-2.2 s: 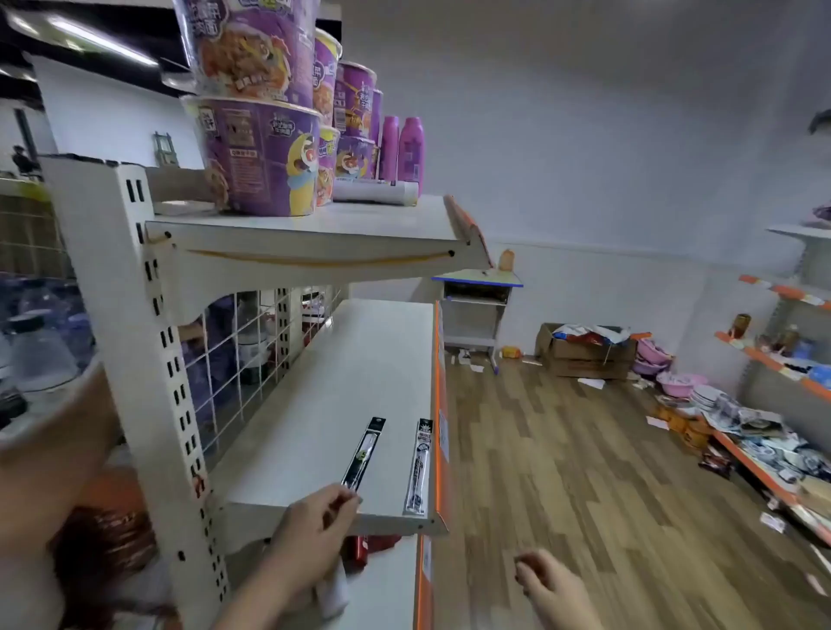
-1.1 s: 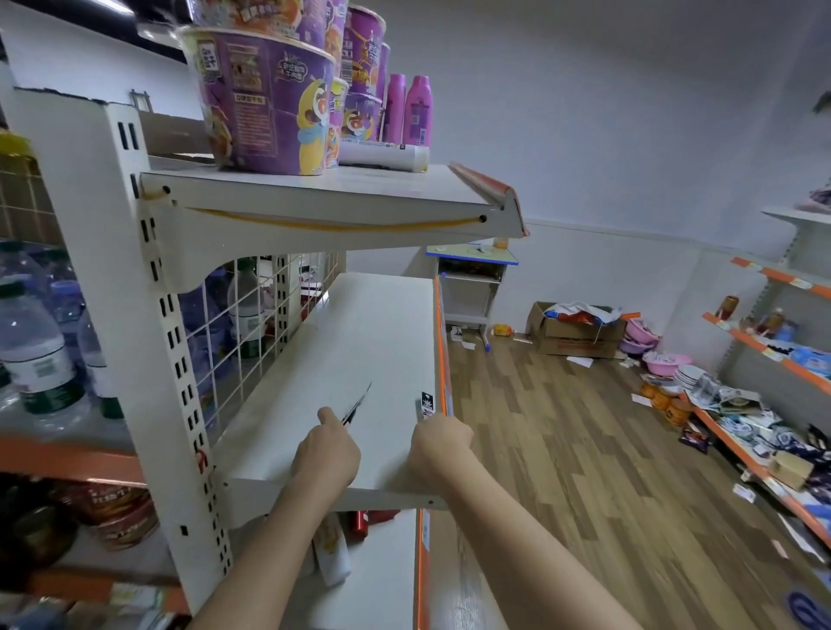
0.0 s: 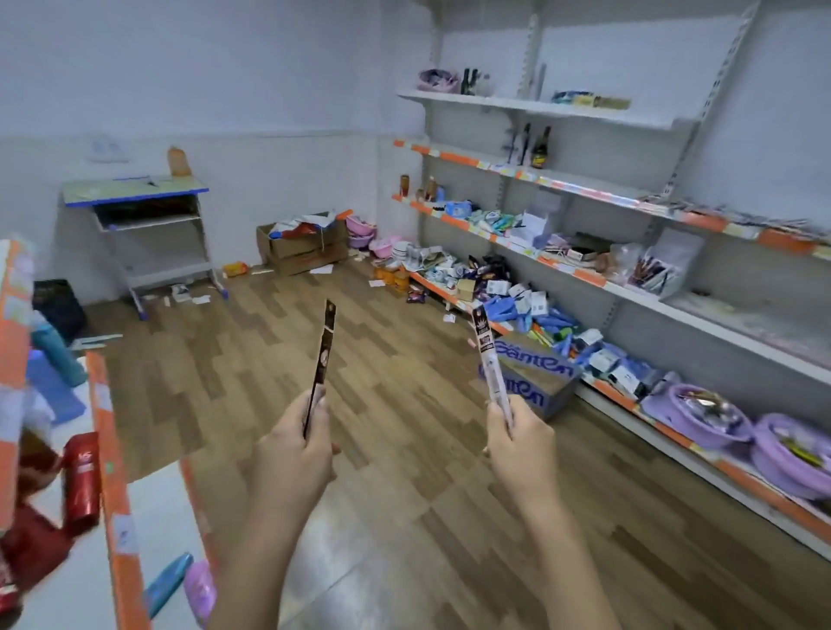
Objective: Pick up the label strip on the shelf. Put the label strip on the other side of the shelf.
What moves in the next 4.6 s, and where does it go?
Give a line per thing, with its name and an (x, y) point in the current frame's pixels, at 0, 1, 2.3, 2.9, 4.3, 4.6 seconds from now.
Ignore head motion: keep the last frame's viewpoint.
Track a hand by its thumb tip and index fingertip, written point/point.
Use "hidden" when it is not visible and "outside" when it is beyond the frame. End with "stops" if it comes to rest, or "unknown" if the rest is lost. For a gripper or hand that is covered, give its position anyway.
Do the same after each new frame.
black label strip: (319, 369) (608, 259) (787, 227) outside outside outside
white label strip with black top: (493, 368) (701, 290) outside outside outside outside
left hand: (322, 396)/(337, 393) (595, 275)/(590, 285) (781, 236)/(770, 245) outside outside outside
right hand: (492, 401)/(487, 421) (697, 319)/(693, 328) outside outside outside outside

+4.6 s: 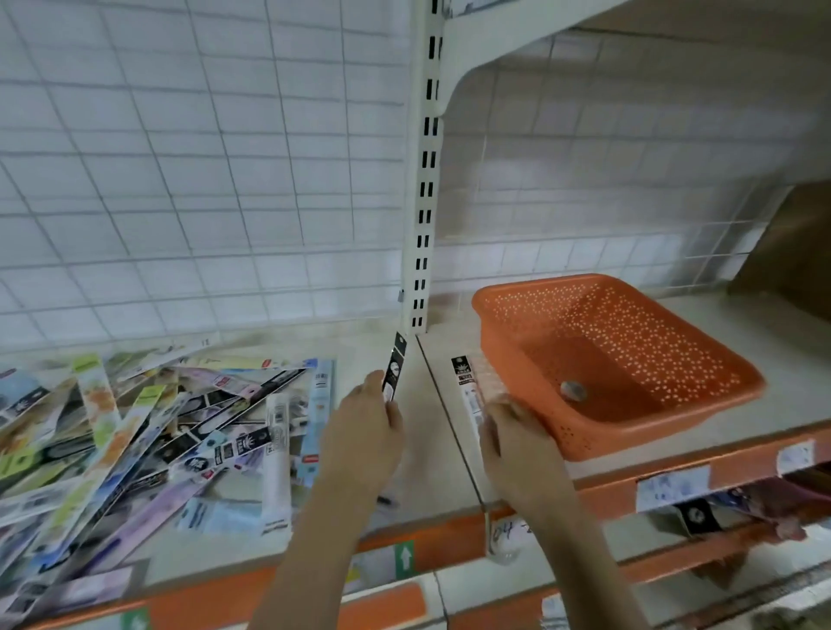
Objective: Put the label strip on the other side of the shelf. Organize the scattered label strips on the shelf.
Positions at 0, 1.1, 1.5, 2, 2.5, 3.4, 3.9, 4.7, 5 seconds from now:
black label strip: (391, 381) (421, 396) stops
white label strip with black top: (471, 400) (468, 419) stops
bunch of label strips with blue front: (317, 418) (317, 418) (317, 418) (313, 410) (361, 369) (360, 354) (344, 385) (314, 401) (319, 391)
bunch of white, black and green label strips: hidden hidden hidden hidden hidden (262, 373) (112, 369) (96, 403) (100, 413)
left hand: (386, 392)/(381, 362) (259, 435)/(260, 442) (115, 443)/(121, 443) (73, 441)/(89, 440) (222, 414)/(203, 450) (250, 386)/(236, 426) (128, 392)/(148, 386) (117, 427)/(82, 451) (90, 429)/(61, 472)
right hand: (483, 417)/(481, 412) (411, 408)/(403, 394) (325, 404)/(326, 413) (311, 397)/(335, 415) (380, 387)/(378, 382) (381, 375)/(378, 380) (328, 383)/(343, 388) (312, 432)/(343, 415) (341, 408)/(350, 410)

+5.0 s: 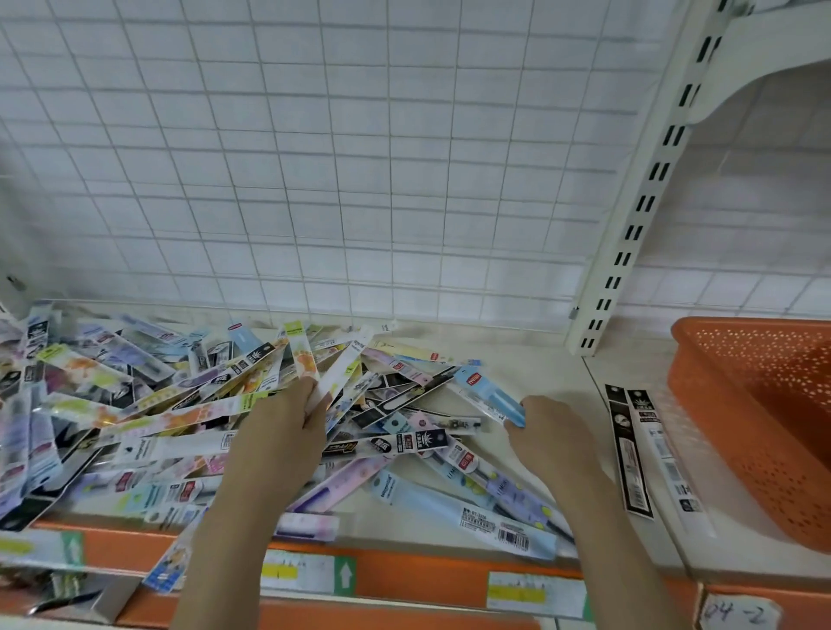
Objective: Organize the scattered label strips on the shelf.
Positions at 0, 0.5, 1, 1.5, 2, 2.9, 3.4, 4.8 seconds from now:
bunch of label strips with blue front: (493, 396) (542, 360) (556, 373) (474, 421) (464, 409) (526, 366) (502, 407) (430, 392)
bunch of white, black and green label strips: (334, 377) (395, 413) (416, 348) (340, 344) (317, 377) (388, 427) (389, 367) (235, 375)
left hand: (322, 388)/(308, 420) (369, 439)/(353, 456) (399, 365)/(392, 378) (319, 362)/(326, 373) (293, 396)/(292, 426) (381, 462)/(350, 462) (363, 398)/(361, 395) (222, 407)/(214, 415)
right hand: (513, 418)/(521, 423) (531, 370)/(562, 403) (543, 399)/(557, 411) (463, 454)/(496, 465) (456, 425)/(483, 422) (531, 397)/(531, 391) (493, 421)/(516, 438) (423, 411)/(436, 424)

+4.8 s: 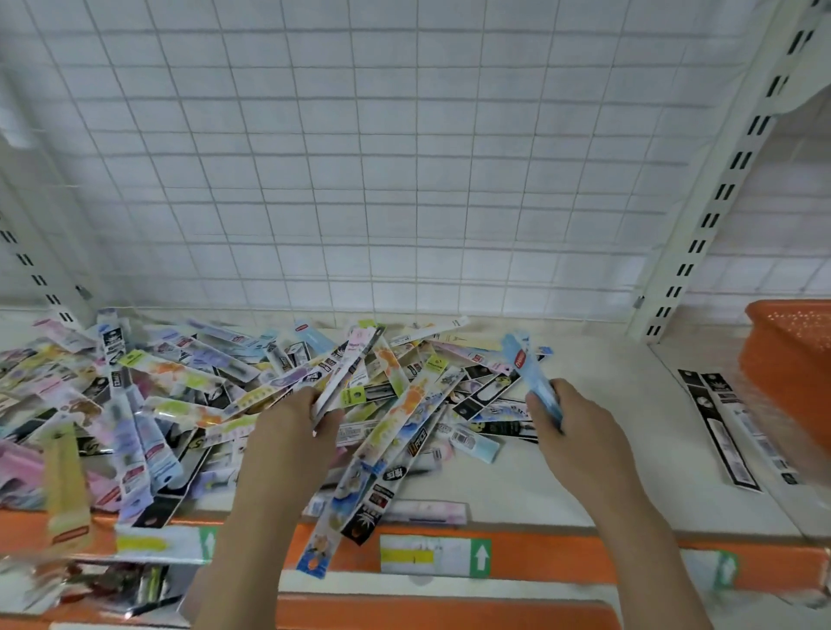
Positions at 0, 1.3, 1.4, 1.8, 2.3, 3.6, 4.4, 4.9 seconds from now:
bunch of label strips with blue front: (535, 379) (452, 384) (422, 390) (396, 410) (496, 359) (526, 362) (415, 348) (377, 346)
bunch of white, black and green label strips: (343, 370) (319, 325) (289, 332) (244, 351) (342, 365) (346, 320) (269, 323) (230, 327)
left hand: (335, 402)/(326, 410) (307, 370)/(298, 364) (273, 381)/(269, 377) (242, 398)/(239, 410) (345, 386)/(322, 413) (357, 329)/(345, 385) (270, 355)/(255, 331) (245, 356)/(237, 356)
right hand: (530, 398)/(545, 410) (469, 398)/(478, 405) (444, 402)/(451, 412) (421, 428)/(415, 412) (488, 372)/(506, 376) (519, 387)/(524, 394) (426, 364)/(431, 370) (388, 367)/(405, 364)

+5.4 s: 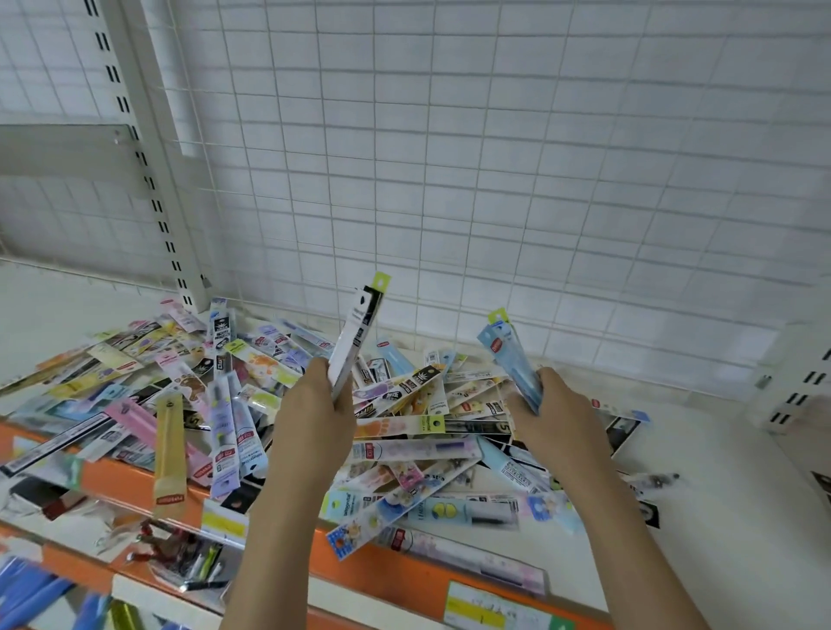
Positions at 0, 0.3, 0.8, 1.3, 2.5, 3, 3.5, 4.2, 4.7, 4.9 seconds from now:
bunch of label strips with blue front: (514, 362) (581, 366) (635, 421) (641, 461) (713, 448) (693, 445) (696, 456) (592, 407) (589, 402) (626, 385)
bunch of white, black and green label strips: (356, 338) (376, 375) (410, 395) (424, 388) (474, 438) (463, 380) (481, 368) (409, 348) (421, 354) (428, 355)
left hand: (346, 374)/(338, 379) (361, 414)/(350, 401) (377, 422)/(373, 418) (384, 414)/(384, 397) (446, 462)/(425, 462) (428, 407)/(414, 432) (476, 401)/(451, 434) (394, 388)/(381, 336) (405, 392)/(397, 354) (428, 390)/(407, 372)
right hand: (513, 388)/(531, 396) (563, 392)/(576, 416) (623, 453)/(642, 478) (651, 496)/(650, 504) (684, 469)/(708, 498) (666, 469)/(694, 479) (674, 477)/(690, 503) (615, 446)/(612, 439) (594, 426)/(611, 434) (623, 408)/(644, 431)

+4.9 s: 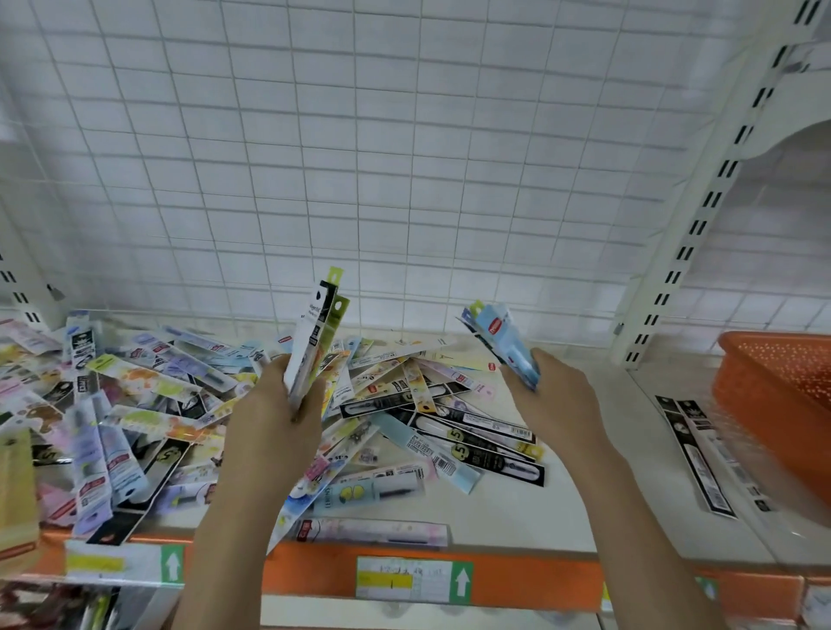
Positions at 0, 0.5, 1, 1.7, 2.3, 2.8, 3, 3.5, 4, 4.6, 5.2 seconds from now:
bunch of label strips with blue front: (504, 344) (614, 374) (602, 380) (639, 408) (655, 429) (662, 446) (665, 440) (689, 435) stops
bunch of white, black and green label strips: (314, 340) (399, 361) (404, 374) (508, 385) (587, 447) (654, 445) (647, 441) stops
left hand: (320, 375)/(298, 361) (438, 385)/(424, 396) (434, 389)/(433, 422) (548, 393)/(546, 440) (624, 442)/(605, 447) (699, 422)/(639, 404) (659, 422)/(616, 404) (491, 458)/(473, 446) (312, 420)/(314, 415) (285, 388)/(285, 398) (235, 352)/(227, 371)
right hand: (506, 365)/(524, 383) (565, 401)/(596, 391) (593, 417)/(613, 425) (683, 445)/(693, 409) (706, 445)/(713, 439) (747, 454)/(728, 447) (741, 450)/(722, 452) (628, 441)/(604, 435) (467, 413)/(458, 416) (435, 386)/(428, 400) (403, 349)/(394, 330)

